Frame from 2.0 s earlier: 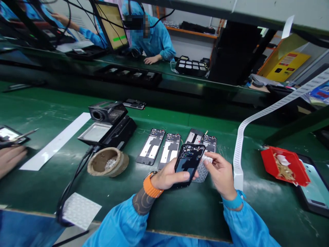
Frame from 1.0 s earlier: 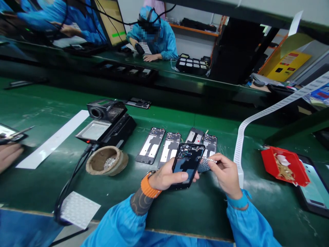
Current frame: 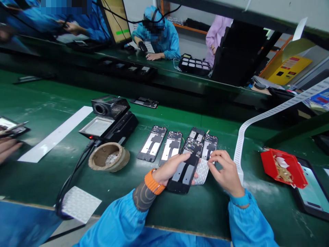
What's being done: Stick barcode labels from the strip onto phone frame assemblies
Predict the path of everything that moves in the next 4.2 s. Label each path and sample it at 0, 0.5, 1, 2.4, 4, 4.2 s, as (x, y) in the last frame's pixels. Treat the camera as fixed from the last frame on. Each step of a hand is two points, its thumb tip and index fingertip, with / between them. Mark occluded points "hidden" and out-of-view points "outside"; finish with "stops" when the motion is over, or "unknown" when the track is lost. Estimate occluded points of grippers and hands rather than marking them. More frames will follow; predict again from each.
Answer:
black phone frame assembly: (186, 165) (192, 158) (195, 162) (192, 153) hidden (185, 83)
left hand: (191, 153)/(199, 163) (180, 144)/(203, 153) (191, 151)/(195, 150) (192, 156)/(191, 149) unknown
right hand: (211, 161)/(210, 164) (200, 163)/(201, 165) (198, 164)/(199, 166) (198, 167)/(203, 165) unknown

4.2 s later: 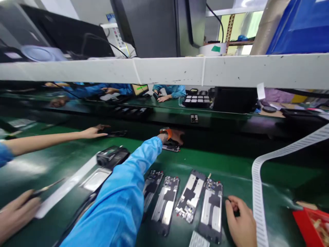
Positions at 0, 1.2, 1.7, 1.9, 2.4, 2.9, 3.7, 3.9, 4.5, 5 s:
black phone frame assembly: (171, 147) (220, 170) (222, 161) (196, 198) (200, 236) (197, 232) outside (197, 237) outside outside
left hand: (186, 129)/(185, 130) (220, 188)/(227, 169) (228, 173)/(231, 157) (186, 185)/(211, 192) (189, 208)/(211, 218) (186, 205)/(210, 217) (200, 234)/(199, 204) outside/(192, 199) (194, 233)/(194, 217) (193, 232)/(191, 231)
right hand: (228, 202)/(228, 199) (227, 204)/(225, 192) (234, 202)/(231, 194) (223, 212)/(222, 200) (200, 229)/(204, 208) (206, 227)/(207, 209) outside/(198, 241) (200, 244)/(202, 222) (201, 238)/(201, 217) (198, 243)/(198, 224)

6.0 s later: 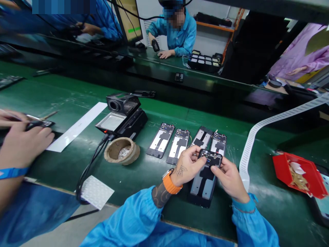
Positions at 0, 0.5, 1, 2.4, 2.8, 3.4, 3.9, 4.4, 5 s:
black phone frame assembly: (205, 178) (206, 179) (206, 176) (202, 169) (202, 168) (180, 157) (180, 156) (179, 156) (209, 154)
long white barcode label strip: (255, 129) (255, 129) (255, 129) (236, 121) (231, 120) (247, 127) stops
small barcode label: hidden hidden hidden hidden (243, 169) (196, 176) (177, 185) (177, 183) hidden
left hand: (207, 158)/(203, 157) (204, 155)/(201, 159) (206, 154)/(222, 164) (197, 145)/(217, 157) (198, 145)/(215, 154) (185, 139)/(193, 145) (187, 138)/(192, 143) (178, 138)/(188, 141) (181, 135)/(190, 140)
right hand: (210, 165)/(207, 157) (211, 166)/(208, 159) (212, 160)/(211, 155) (244, 176)/(240, 171) (246, 174)/(240, 171) (198, 173)/(198, 172) (179, 180)/(183, 185) (181, 179)/(190, 180) (225, 159)/(219, 158)

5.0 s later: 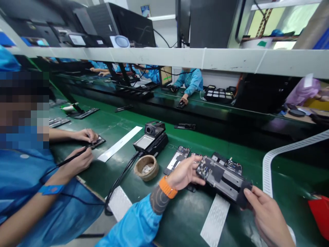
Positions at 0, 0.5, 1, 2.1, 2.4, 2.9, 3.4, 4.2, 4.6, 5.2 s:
black phone frame assembly: (224, 180) (214, 117) (207, 111) stops
black phone frame assembly: (234, 169) (234, 169) (234, 169) (234, 169) (234, 169) (234, 169) (234, 169) (234, 169) (244, 178) (220, 172)
small barcode label: hidden hidden hidden hidden hidden hidden (276, 221) (290, 224) (295, 224) (237, 206)
left hand: (196, 157)/(204, 163) (222, 113)/(220, 115) (234, 127)/(230, 123) (280, 230)/(283, 213) (279, 231)/(280, 211) (278, 230)/(280, 211) (278, 228)/(277, 205) (270, 213)/(265, 185) (250, 193)/(244, 162) (213, 161)/(231, 165)
right hand: (240, 187)/(234, 187) (286, 186)/(285, 183) (292, 187)/(286, 184) (278, 223)/(270, 215) (279, 223)/(276, 219) (279, 222)/(276, 221) (278, 223)/(274, 221) (294, 226)/(293, 226) (300, 227)/(297, 226) (246, 207)/(248, 210)

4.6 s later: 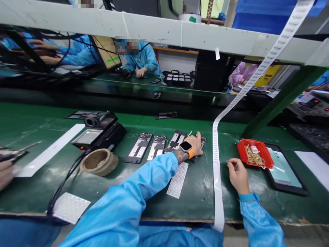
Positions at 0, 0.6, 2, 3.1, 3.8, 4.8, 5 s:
black phone frame assembly: (198, 145) (169, 144) (169, 153) (164, 162) (163, 161) (165, 164) (167, 164)
small white sticker sheet: (177, 180) (177, 180) (177, 180) (185, 173) (186, 176) stops
small barcode label: (227, 163) (183, 163) hidden hidden hidden hidden hidden
left hand: (204, 155)/(199, 134) (165, 137)/(182, 137) (162, 139)/(178, 140) (171, 149)/(183, 161) (170, 146)/(184, 159) (162, 143)/(189, 154) (168, 144)/(188, 156)
right hand: (229, 162)/(229, 163) (188, 161)/(191, 162) (174, 156)/(177, 152) (190, 160)/(192, 160) (194, 158)/(193, 159) (192, 154)/(194, 160) (185, 154)/(188, 162)

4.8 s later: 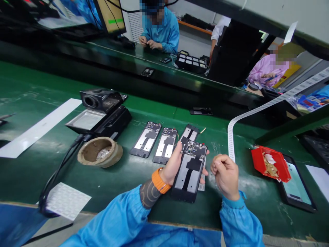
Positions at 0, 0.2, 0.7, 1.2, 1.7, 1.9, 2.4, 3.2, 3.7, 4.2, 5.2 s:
black phone frame assembly: (190, 172) (191, 169) (194, 175) (196, 176) (197, 175) (196, 176) (192, 163) (195, 156) (185, 109) (180, 82) (180, 82)
long white barcode label strip: (231, 124) (231, 124) (231, 124) (231, 124) (231, 124) (231, 124) (231, 124) (231, 124) (231, 124) (231, 124) (242, 123)
left hand: (181, 141)/(209, 157) (186, 142)/(207, 158) (197, 150)/(202, 151) (199, 152)/(199, 146) (199, 152)/(198, 146) (198, 153)/(196, 145) (187, 148)/(180, 135) (199, 140)/(197, 144) unknown
right hand: (214, 159)/(214, 165) (208, 160)/(210, 167) (194, 165)/(198, 172) (193, 168)/(198, 175) (194, 168)/(198, 176) (192, 167)/(198, 175) (194, 168)/(199, 169) (216, 174)/(214, 169) (234, 151)/(231, 149) (230, 163)/(227, 148) (240, 165)/(236, 166)

